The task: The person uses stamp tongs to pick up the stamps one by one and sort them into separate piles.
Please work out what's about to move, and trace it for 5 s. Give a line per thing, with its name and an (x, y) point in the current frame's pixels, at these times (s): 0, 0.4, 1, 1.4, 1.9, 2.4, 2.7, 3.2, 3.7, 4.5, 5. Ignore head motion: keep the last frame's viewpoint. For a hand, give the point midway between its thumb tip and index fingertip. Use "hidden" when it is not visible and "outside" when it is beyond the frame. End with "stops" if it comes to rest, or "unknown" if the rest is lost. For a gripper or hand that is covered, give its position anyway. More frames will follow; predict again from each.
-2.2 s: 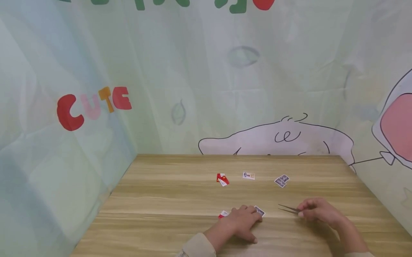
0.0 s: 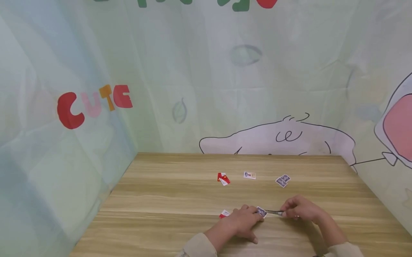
metal stamp tongs: (275, 212) (277, 213) (280, 209) (284, 209) (289, 206) (291, 202) (292, 200) (294, 197) (299, 195) (305, 190) (303, 192)
dark blue stamp with white border: (261, 212) (262, 212) (264, 208) (267, 206) (272, 202) (275, 197) (275, 195) (278, 191) (283, 187) (291, 182) (289, 182)
left hand: (253, 229) (253, 229) (249, 229) (245, 229) (240, 230) (236, 231) (234, 231) (232, 232) (230, 229) (236, 233) (239, 233)
right hand: (273, 212) (275, 212) (278, 208) (282, 209) (286, 207) (288, 204) (289, 202) (292, 199) (296, 198) (302, 195) (300, 194)

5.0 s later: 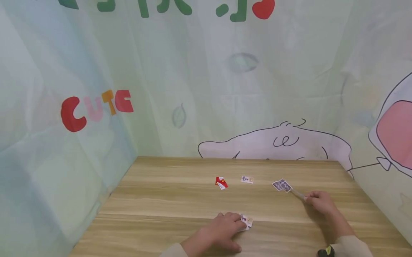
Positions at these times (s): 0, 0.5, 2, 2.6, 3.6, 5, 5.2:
metal stamp tongs: (300, 196) (300, 194) (294, 199) (289, 206) (276, 217) (261, 221) (260, 220)
right hand: (297, 198) (299, 198) (293, 204) (287, 211) (275, 218) (260, 220) (259, 219)

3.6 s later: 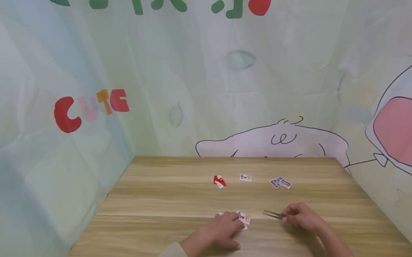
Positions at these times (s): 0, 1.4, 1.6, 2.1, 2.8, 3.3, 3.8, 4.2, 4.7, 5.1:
metal stamp tongs: (275, 215) (260, 219) (258, 218) (259, 219) (266, 218) (262, 211) (261, 204) (257, 199) (257, 190) (257, 186)
cream illustrated stamp: (244, 218) (244, 218) (244, 218) (245, 218) (249, 217) (246, 212) (244, 207) (240, 200) (241, 189) (242, 184)
red and white stamp: hidden (221, 214) (221, 214) (221, 214) (221, 214) (223, 216) (225, 218) (227, 220) stops
left hand: (234, 235) (234, 235) (234, 236) (235, 236) (234, 235) (231, 235) (224, 234) (222, 235) stops
right hand: (273, 216) (258, 218) (258, 217) (259, 218) (265, 218) (263, 211) (259, 205) (255, 200) (254, 191) (254, 186)

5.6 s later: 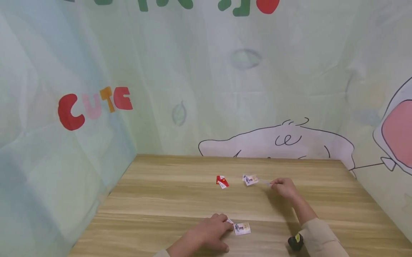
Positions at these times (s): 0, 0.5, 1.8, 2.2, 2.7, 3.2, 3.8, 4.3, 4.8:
metal stamp tongs: (266, 183) (267, 182) (265, 185) (264, 188) (268, 192) (269, 198) (265, 209) (258, 212) (248, 216)
right hand: (262, 185) (264, 183) (263, 189) (262, 191) (266, 196) (267, 199) (264, 209) (257, 210) (249, 214)

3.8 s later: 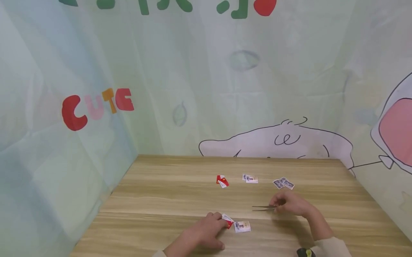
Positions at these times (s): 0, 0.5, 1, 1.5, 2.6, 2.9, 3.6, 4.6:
metal stamp tongs: (265, 208) (258, 211) (248, 215) (245, 218) (243, 218) (244, 217) (243, 215) (240, 216)
right hand: (264, 207) (257, 208) (249, 212) (246, 215) (244, 216) (245, 214) (244, 213) (241, 214)

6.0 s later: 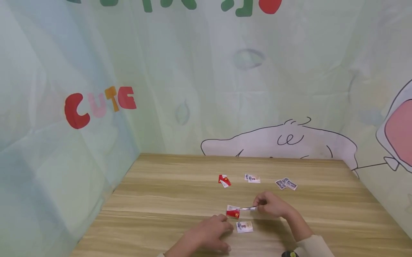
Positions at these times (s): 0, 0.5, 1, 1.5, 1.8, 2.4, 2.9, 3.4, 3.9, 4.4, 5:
metal stamp tongs: (248, 208) (249, 202) (246, 198) (244, 195) (243, 191) (241, 190) (240, 189) (240, 187) (243, 191) (251, 198) (255, 204)
red and white stamp: (233, 211) (234, 203) (231, 198) (229, 193) (229, 188) stops
left hand: (224, 238) (228, 241) (232, 240) (234, 242) stops
right hand: (248, 207) (248, 201) (246, 197) (243, 194) (242, 192) (240, 191) (238, 189) (239, 189) (245, 194) (251, 199) (255, 206)

